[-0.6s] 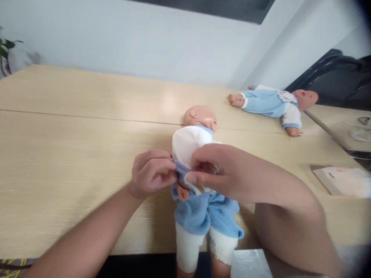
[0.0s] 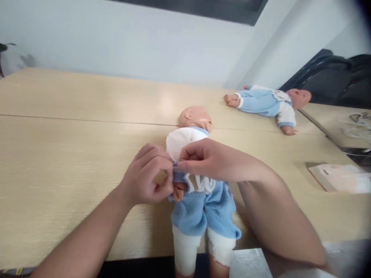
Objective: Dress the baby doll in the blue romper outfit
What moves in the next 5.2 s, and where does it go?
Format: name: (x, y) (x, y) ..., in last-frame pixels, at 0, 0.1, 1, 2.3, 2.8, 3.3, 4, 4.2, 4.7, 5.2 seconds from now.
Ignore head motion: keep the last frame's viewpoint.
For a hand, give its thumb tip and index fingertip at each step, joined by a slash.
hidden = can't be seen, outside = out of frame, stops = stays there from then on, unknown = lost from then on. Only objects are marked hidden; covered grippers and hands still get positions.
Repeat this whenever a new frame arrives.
baby doll in white shirt: (198, 179) (199, 179) (200, 173) (200, 163) (194, 163) (190, 159) (189, 157) (189, 158) (186, 158) (186, 163)
blue romper with cartoon bib: (203, 202) (204, 201) (203, 193) (201, 179) (194, 180) (191, 176) (190, 166) (190, 171) (185, 173) (186, 181)
left hand: (170, 171)/(170, 173) (178, 186)/(179, 174) (172, 172)/(180, 156) (142, 147)/(147, 134) (154, 135)/(156, 132) (168, 129)/(168, 131) (162, 135)/(160, 136) (163, 134)/(161, 138) (162, 143)/(167, 130) (202, 166)/(203, 157)
right hand: (175, 167)/(184, 173) (176, 163)/(184, 171) (177, 143)/(186, 151) (199, 126)/(202, 127) (176, 122)/(186, 128) (172, 123)/(178, 129) (158, 187)/(161, 185) (165, 224)/(168, 221) (212, 181)/(208, 180) (232, 166)/(237, 153)

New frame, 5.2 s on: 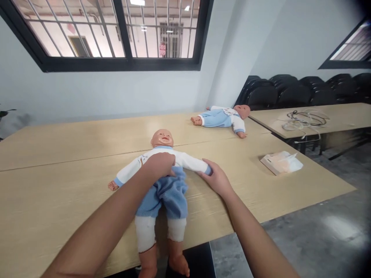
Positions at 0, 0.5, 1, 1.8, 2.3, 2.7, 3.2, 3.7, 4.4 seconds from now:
blue romper with cartoon bib: (163, 190) (164, 188) (164, 189) (161, 202) (161, 200) (163, 197) (166, 194) stops
left hand: (174, 175)/(173, 169) (180, 160)/(177, 166) (177, 176)/(180, 171) (168, 183)/(166, 188) (175, 175)/(175, 172) (170, 163)/(173, 163) (170, 158)/(174, 159) (174, 161)/(178, 161) (175, 154)/(174, 160)
right hand: (198, 171)/(201, 160) (202, 169)/(205, 158) (204, 167)/(207, 159) (180, 188)/(182, 188) (184, 173)/(184, 175) (187, 170)/(186, 174) (200, 177)/(204, 172) (203, 160)/(224, 141) (181, 165)/(177, 165)

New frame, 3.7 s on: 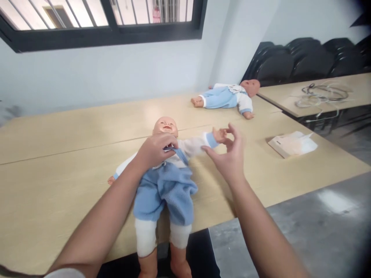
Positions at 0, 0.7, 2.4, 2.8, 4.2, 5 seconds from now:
baby doll in white shirt: (165, 168) (163, 168) (169, 170) (172, 171) (176, 177) (167, 147)
blue romper with cartoon bib: (165, 185) (163, 185) (167, 190) (170, 189) (176, 185) (168, 154)
left hand: (171, 148)/(176, 148) (172, 141)/(171, 148) (167, 141)/(168, 128) (178, 145)/(180, 132) (220, 203)/(224, 192) (163, 179)/(163, 163)
right hand: (203, 146)/(229, 122) (178, 153)/(175, 152) (193, 145)/(186, 144) (199, 159)/(196, 167) (210, 256)/(211, 238) (175, 170)/(175, 151)

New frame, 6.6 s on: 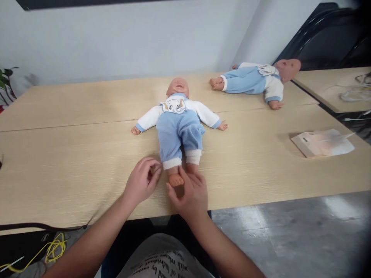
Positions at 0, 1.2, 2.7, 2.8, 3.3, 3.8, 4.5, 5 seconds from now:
baby doll in white shirt: (179, 120) (180, 120) (179, 122) (178, 121) (179, 124) (180, 125) (181, 128) (181, 129)
blue romper with cartoon bib: (180, 130) (180, 131) (180, 135) (180, 136) (181, 141) (185, 143) (184, 142) (186, 145)
left hand: (159, 170)/(161, 168) (195, 189)/(200, 180) (155, 117)/(152, 109) (156, 115)/(154, 108) (155, 113)/(156, 109) (162, 112)/(163, 112) (160, 107)/(161, 106) (159, 110)/(158, 112)
right hand: (170, 181)/(178, 166) (202, 158)/(200, 154) (204, 123)/(207, 111) (201, 120)/(203, 108) (209, 115)/(207, 108) (196, 121)/(194, 116) (170, 152)/(167, 138) (152, 144)/(153, 144)

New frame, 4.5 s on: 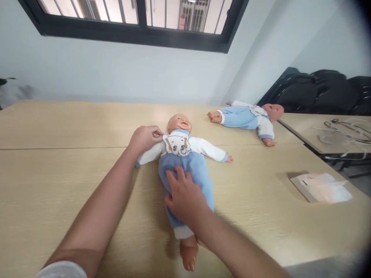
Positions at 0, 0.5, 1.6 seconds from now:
left hand: (161, 138)/(162, 136) (160, 142)/(159, 142) (159, 147)/(158, 145)
right hand: (170, 191)/(167, 174) (151, 183)/(151, 183) (144, 171)/(139, 169)

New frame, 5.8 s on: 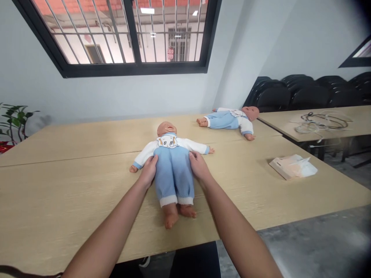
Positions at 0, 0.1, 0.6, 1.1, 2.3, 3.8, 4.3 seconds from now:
baby doll in white shirt: (172, 157) (172, 157) (168, 158) (164, 159) (163, 158) (103, 133) (84, 127)
blue romper with cartoon bib: (173, 169) (173, 170) (170, 171) (164, 171) (162, 167) (94, 134) (75, 129)
right hand: (190, 153)/(188, 152) (190, 153)/(189, 150) (170, 167)/(168, 157) (170, 169)/(165, 160) (185, 156)/(185, 151) (187, 157)/(183, 157) (187, 155)/(185, 157)

